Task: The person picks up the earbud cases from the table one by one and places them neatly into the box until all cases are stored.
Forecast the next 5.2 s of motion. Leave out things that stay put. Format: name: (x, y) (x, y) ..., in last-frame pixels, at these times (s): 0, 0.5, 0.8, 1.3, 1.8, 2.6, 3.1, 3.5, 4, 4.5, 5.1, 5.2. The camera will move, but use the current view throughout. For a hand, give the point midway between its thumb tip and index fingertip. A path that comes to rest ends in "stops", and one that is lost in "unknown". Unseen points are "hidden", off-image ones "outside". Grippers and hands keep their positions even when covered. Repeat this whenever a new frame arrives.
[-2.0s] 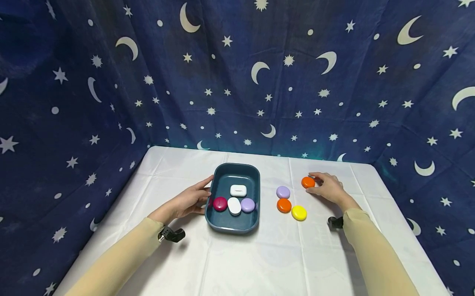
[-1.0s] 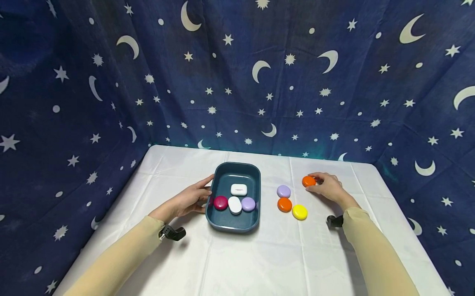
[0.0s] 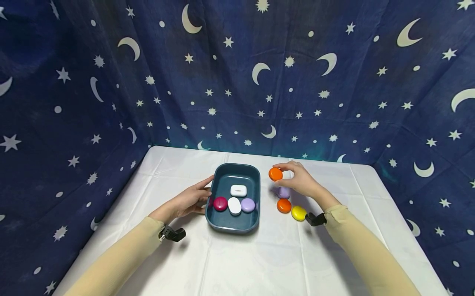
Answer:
round orange earbud case: (275, 174) (248, 176) (236, 180) (229, 186) (230, 181) stops
right hand: (276, 175) (248, 178) (236, 182) (229, 187) (237, 176) (267, 173) (281, 181) (289, 192) (296, 209) (299, 215) stops

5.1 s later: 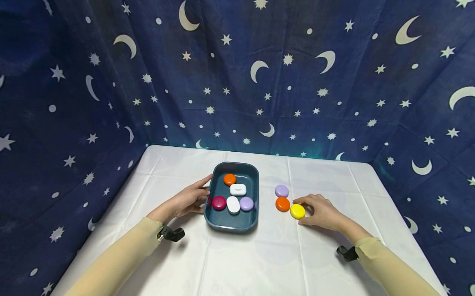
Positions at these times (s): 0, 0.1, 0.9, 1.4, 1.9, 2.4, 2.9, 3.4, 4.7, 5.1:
round yellow earbud case: (298, 211) (298, 212) (296, 202) (277, 191) (258, 185) (241, 182) (231, 186) (223, 189) stops
right hand: (298, 214) (298, 214) (297, 204) (278, 193) (258, 186) (241, 184) (231, 188) (235, 182) (276, 176) (283, 180)

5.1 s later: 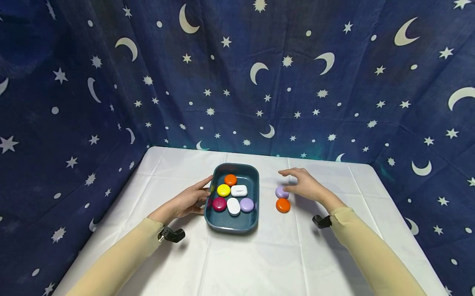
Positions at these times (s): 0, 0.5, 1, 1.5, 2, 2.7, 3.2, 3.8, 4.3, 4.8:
round lavender earbud case: (282, 192) (282, 192) (282, 192) (283, 190) (282, 190) (278, 181) (267, 178) (253, 184) (249, 186) (248, 188)
right hand: (283, 181) (287, 189) (286, 192) (285, 192) (284, 192) (280, 182) (268, 180) (254, 186) (250, 187) (258, 181)

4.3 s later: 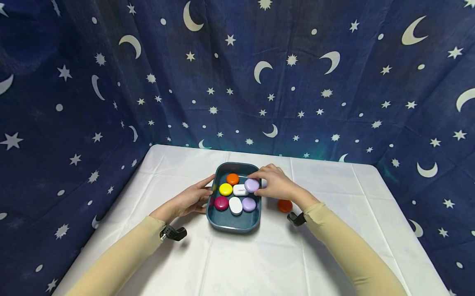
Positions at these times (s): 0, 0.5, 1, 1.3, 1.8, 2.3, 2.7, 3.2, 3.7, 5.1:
round orange earbud case: (285, 206) (285, 206) (285, 206) (285, 206) (285, 206) (285, 206) (285, 206) (285, 204) (285, 202) (250, 198)
right hand: (253, 187) (261, 181) (275, 182) (279, 184) (283, 194) (286, 204) (287, 208) (286, 207) (285, 204) (250, 200)

